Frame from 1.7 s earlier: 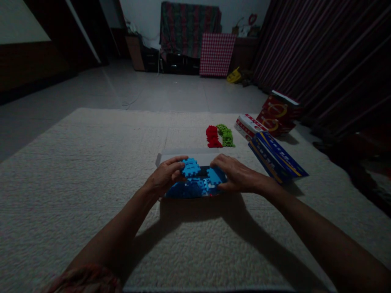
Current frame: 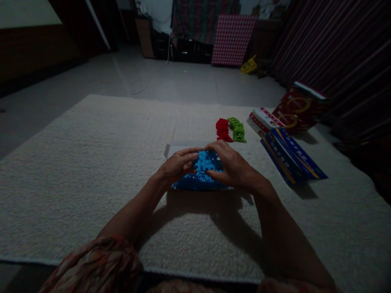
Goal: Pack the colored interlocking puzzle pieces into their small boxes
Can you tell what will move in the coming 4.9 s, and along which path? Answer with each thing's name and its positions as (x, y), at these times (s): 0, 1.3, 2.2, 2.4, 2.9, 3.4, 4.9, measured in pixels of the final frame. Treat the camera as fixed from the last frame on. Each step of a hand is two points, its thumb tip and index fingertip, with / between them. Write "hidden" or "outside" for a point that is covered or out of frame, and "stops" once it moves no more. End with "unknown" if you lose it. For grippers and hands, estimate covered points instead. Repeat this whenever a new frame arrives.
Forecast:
bunch of blue interlocking puzzle pieces: (204, 162) (189, 150) (188, 161) (184, 160) (186, 160) (188, 168) (191, 178)
left hand: (200, 155)/(203, 151) (185, 144)/(186, 139) (187, 155)/(191, 147) (182, 153)/(186, 145) (183, 153)/(188, 149) (183, 156)/(187, 151) (163, 143)/(164, 141)
right hand: (212, 169)/(204, 154) (212, 184)/(206, 169) (194, 173)/(185, 153) (193, 171)/(187, 158) (188, 172)/(185, 154) (190, 176)/(186, 162) (254, 144)/(255, 144)

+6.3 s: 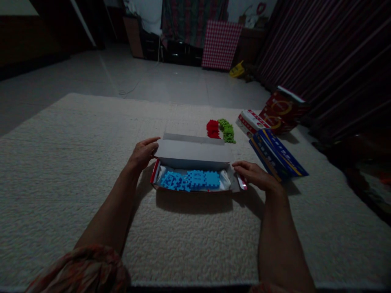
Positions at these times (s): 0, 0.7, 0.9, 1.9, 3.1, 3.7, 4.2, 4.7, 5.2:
red and lime-green cardboard box: (195, 168) (194, 167) (195, 168) (194, 168) (194, 165) (196, 177) (195, 176) stops
left hand: (160, 147)/(161, 139) (160, 147)/(161, 138) (160, 147)/(161, 139) (161, 147)/(161, 139) (159, 147)/(162, 144) (150, 168)/(164, 165) (149, 161)/(159, 153) (152, 169)/(158, 161) (153, 164)/(160, 157)
right hand: (233, 168)/(231, 169) (241, 188)/(232, 164) (242, 188)/(231, 167) (238, 183)/(238, 167) (230, 185)/(230, 172) (230, 188)/(235, 164) (229, 187)/(233, 166) (232, 180)/(230, 166) (225, 184)/(231, 163)

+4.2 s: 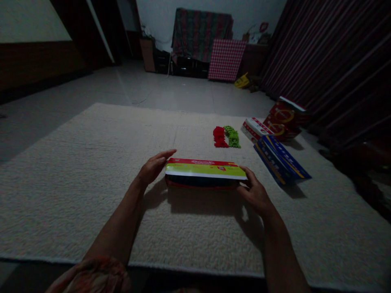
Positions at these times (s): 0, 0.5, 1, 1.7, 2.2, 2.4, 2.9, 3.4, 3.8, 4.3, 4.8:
left hand: (166, 158)/(173, 153) (167, 166)/(172, 160) (168, 162)/(173, 156) (168, 160)/(172, 156) (167, 165)/(171, 160) (166, 165)/(171, 160) (168, 178)/(176, 159) (170, 170)/(176, 159) (171, 168)/(176, 160) (172, 172)/(176, 161) (176, 176)/(177, 163)
right hand: (234, 184)/(237, 166) (237, 178)/(235, 166) (231, 181)/(236, 163) (233, 178)/(239, 161) (228, 186)/(232, 168) (230, 180)/(231, 170) (228, 181)/(231, 168) (227, 177)/(230, 166) (228, 175)/(231, 166) (227, 178)/(231, 168) (228, 182)/(231, 172)

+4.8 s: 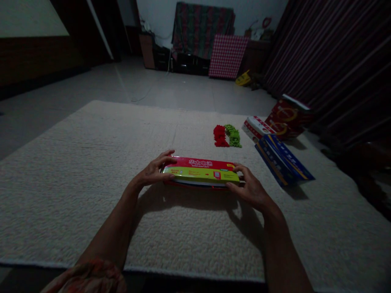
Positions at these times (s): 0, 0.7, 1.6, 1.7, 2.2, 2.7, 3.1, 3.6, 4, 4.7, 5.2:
red and lime-green cardboard box: (201, 173) (201, 172) (201, 172) (201, 171) (199, 170) (210, 165) (211, 166) (211, 165) (213, 166) stops
left hand: (174, 176)/(176, 163) (177, 171)/(177, 167) (178, 173)/(180, 166) (177, 172)/(181, 161) (176, 168)/(171, 149) (189, 156)/(185, 140) (175, 146)/(179, 143) (182, 152)/(186, 149) (184, 153)/(188, 150) (188, 151)/(191, 148) (182, 146)/(187, 146)
right hand: (228, 183)/(232, 173) (216, 185)/(211, 174) (218, 188)/(210, 178) (218, 188)/(213, 175) (221, 186)/(223, 171) (229, 179)/(236, 164) (242, 178)/(249, 164) (232, 183)/(248, 162) (234, 182)/(251, 162) (240, 179)/(252, 162) (247, 163)/(247, 157)

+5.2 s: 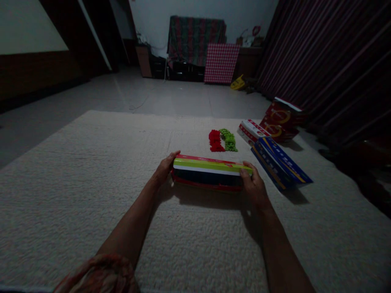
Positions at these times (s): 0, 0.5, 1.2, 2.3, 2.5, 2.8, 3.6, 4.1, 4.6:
right hand: (241, 168)/(242, 162) (250, 149)/(241, 155) (256, 158)/(241, 152) (244, 168)/(241, 162) (243, 173)/(241, 168) (245, 174)/(242, 172) (240, 183)/(239, 168) stops

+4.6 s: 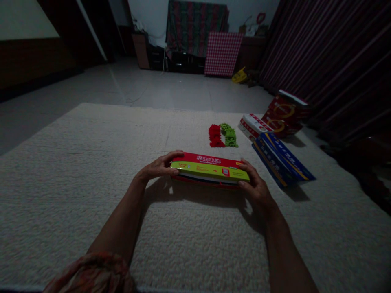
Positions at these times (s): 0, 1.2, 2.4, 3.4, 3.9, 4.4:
red and lime-green cardboard box: (209, 168) (204, 169) (205, 170) (317, 128) (316, 151) (302, 153)
left hand: (177, 173)/(183, 156) (181, 170)/(185, 157) (183, 161)/(180, 147) (205, 142)/(204, 142) (207, 147)/(206, 145) (241, 141)/(236, 142)
right hand: (239, 181)/(238, 167) (219, 186)/(224, 167) (229, 186)/(225, 165) (327, 149)/(350, 135) (321, 166)/(336, 158) (310, 161)/(317, 163)

